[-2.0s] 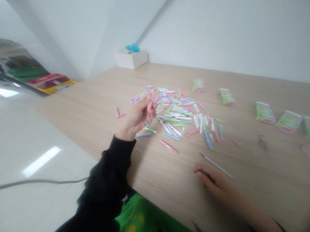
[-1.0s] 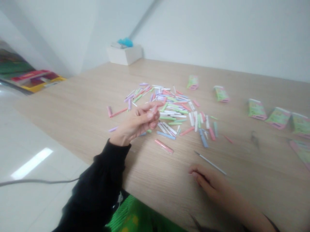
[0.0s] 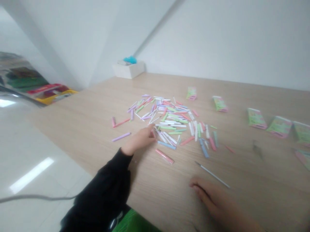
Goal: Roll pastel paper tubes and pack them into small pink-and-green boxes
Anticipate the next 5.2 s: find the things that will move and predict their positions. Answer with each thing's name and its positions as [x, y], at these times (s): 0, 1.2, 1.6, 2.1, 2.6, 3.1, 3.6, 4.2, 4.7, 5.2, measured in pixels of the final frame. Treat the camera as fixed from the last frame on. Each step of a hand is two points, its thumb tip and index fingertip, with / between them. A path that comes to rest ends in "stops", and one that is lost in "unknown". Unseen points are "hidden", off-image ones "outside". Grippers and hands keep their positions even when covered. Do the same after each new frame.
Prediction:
pink pen rear barrel: hidden hidden hidden [160, 120] [169, 130] [170, 137] [181, 152] [183, 152] [174, 140] [163, 152]
left hand: [155, 140]/[157, 130] [155, 91]/[152, 90] [159, 109]/[155, 109] [166, 117]/[164, 124] [174, 126]/[171, 130] [175, 125]/[168, 135] [188, 151]/[183, 159] [188, 149]/[186, 158] [179, 136]/[179, 147] [165, 154]/[164, 161]
right hand: [195, 187]/[189, 192] [195, 188]/[191, 196] [196, 183]/[190, 188] [197, 182]/[192, 186] [201, 168]/[200, 171] [199, 144]/[197, 146] [192, 139]/[195, 143] [184, 148]/[186, 140] [194, 144]/[193, 140] [215, 152]/[213, 153]

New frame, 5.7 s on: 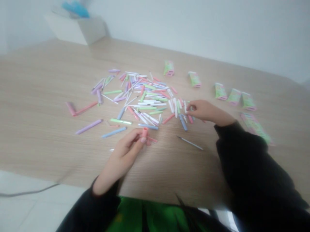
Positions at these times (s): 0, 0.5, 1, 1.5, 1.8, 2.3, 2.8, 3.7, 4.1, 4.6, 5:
pink pen rear barrel: [145, 134] [150, 136] [166, 147] [161, 146] [157, 147] hidden hidden hidden hidden hidden hidden
white pen refill: [190, 143] [188, 145] [193, 129] [169, 138] [165, 140] [148, 146] [99, 137] [97, 132] [110, 134] [122, 133] [131, 132]
left hand: [147, 137]/[148, 143] [150, 137]/[154, 147] [166, 148]/[168, 156] [162, 148]/[163, 157] [160, 148]/[161, 156] [149, 147]/[147, 161] [102, 141]/[104, 157] [98, 140]/[102, 153] [111, 139]/[111, 157] unknown
right hand: [189, 111]/[188, 114] [185, 142]/[188, 147] [198, 120]/[192, 130] [168, 139]/[169, 150] [164, 142]/[165, 153] [150, 146]/[151, 154] [154, 138]/[153, 140] [178, 118]/[171, 116] unknown

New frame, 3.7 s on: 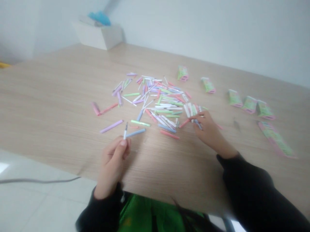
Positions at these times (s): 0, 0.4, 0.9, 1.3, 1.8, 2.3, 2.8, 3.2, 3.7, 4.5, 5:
pink pen rear barrel: hidden hidden hidden hidden hidden hidden [180, 165] [187, 162] [188, 162] [188, 162] [189, 159]
white pen refill: [125, 133] [140, 133] [152, 132] [161, 131] [172, 130] [189, 149] hidden hidden hidden hidden hidden
pink tapered pen front barrel: hidden hidden hidden [175, 95] [193, 105] [215, 125] [203, 156] [207, 154] [210, 153] [208, 153] [214, 152]
left hand: [124, 140]/[127, 153] [139, 140]/[135, 157] unknown

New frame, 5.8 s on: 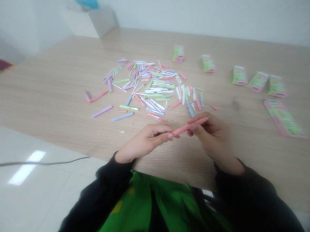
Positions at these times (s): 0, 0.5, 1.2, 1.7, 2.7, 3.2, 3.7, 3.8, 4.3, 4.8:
pink pen rear barrel: [172, 134] [170, 131] [171, 132] [173, 134] [184, 131] [173, 131] [146, 120] [145, 123] [144, 127] hidden
pink tapered pen front barrel: [193, 125] [192, 125] [189, 126] [193, 124] [198, 123] [181, 118] [145, 106] [144, 108] [144, 108] [139, 108]
pink-and-green pen box: [284, 118] [284, 118] [284, 118] [284, 118] [284, 118] [278, 112] [208, 133] [204, 135] [182, 130] [152, 130]
left hand: [176, 135]/[176, 140] [180, 135]/[175, 132] [176, 127]/[173, 131] [179, 136]/[184, 137] [190, 128]/[185, 136] [182, 133]/[178, 132] [155, 122]/[152, 128] [154, 124]/[150, 130] [160, 130]/[158, 126] [153, 120]/[162, 123]
right hand: [187, 124]/[189, 126] [184, 125]/[187, 127] [180, 127]/[185, 129] [186, 123]/[189, 128] [200, 121]/[195, 119] [272, 117]/[286, 121] [192, 142]/[196, 128] [184, 144]/[186, 130] [176, 141]/[170, 132] [173, 139]/[167, 132]

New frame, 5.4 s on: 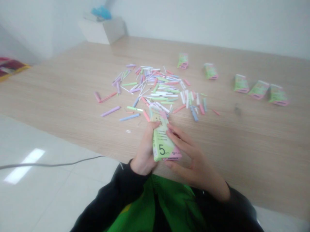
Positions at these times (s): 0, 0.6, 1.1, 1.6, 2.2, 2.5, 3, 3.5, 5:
pink tapered pen front barrel: [146, 116] [90, 94] [56, 77] [49, 79] [68, 89] stops
pink-and-green pen box: [164, 137] [94, 96] [57, 74] [44, 76] [50, 86] stops
pink pen barrel with lilac end: [98, 97] [98, 97] [98, 97] [98, 97] [98, 97] [98, 97] [97, 98] [164, 115] [182, 134]
left hand: [161, 122]/[169, 123] [116, 114]/[103, 96] [66, 81]/[62, 82] [50, 71]/[55, 83] [70, 91]/[54, 90] [67, 82]/[54, 79] [99, 95]/[97, 100] [164, 119]/[164, 121] [183, 135]/[181, 137]
right hand: [165, 161]/[164, 132] [173, 158]/[166, 142] [176, 154]/[169, 153] [174, 152]/[171, 152] [173, 152]/[167, 151] [174, 152]/[167, 151] [173, 152]/[166, 152] [190, 142]/[185, 134] [182, 133]/[182, 131]

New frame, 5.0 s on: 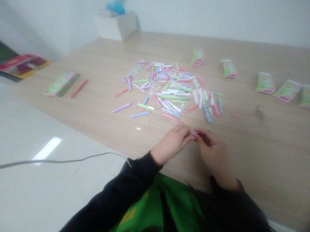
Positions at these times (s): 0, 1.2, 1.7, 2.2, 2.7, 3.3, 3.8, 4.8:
pink pen barrel with lilac end: [194, 135] [218, 132] stops
thin pink plastic rod: [234, 115] [234, 113] [203, 125] [200, 128] [198, 128] [189, 120] [187, 121] [222, 140]
left hand: [195, 136]/[192, 139] [189, 121]/[195, 124] [195, 126]/[196, 128] [194, 127]/[196, 132] [197, 127]/[196, 134] [189, 120]/[188, 125] [186, 120]/[186, 128] [216, 135]/[210, 132]
right hand: [194, 134]/[193, 132] [232, 113]/[231, 116] [206, 125]/[203, 128] [205, 127]/[200, 130] [196, 130]/[203, 133] unknown

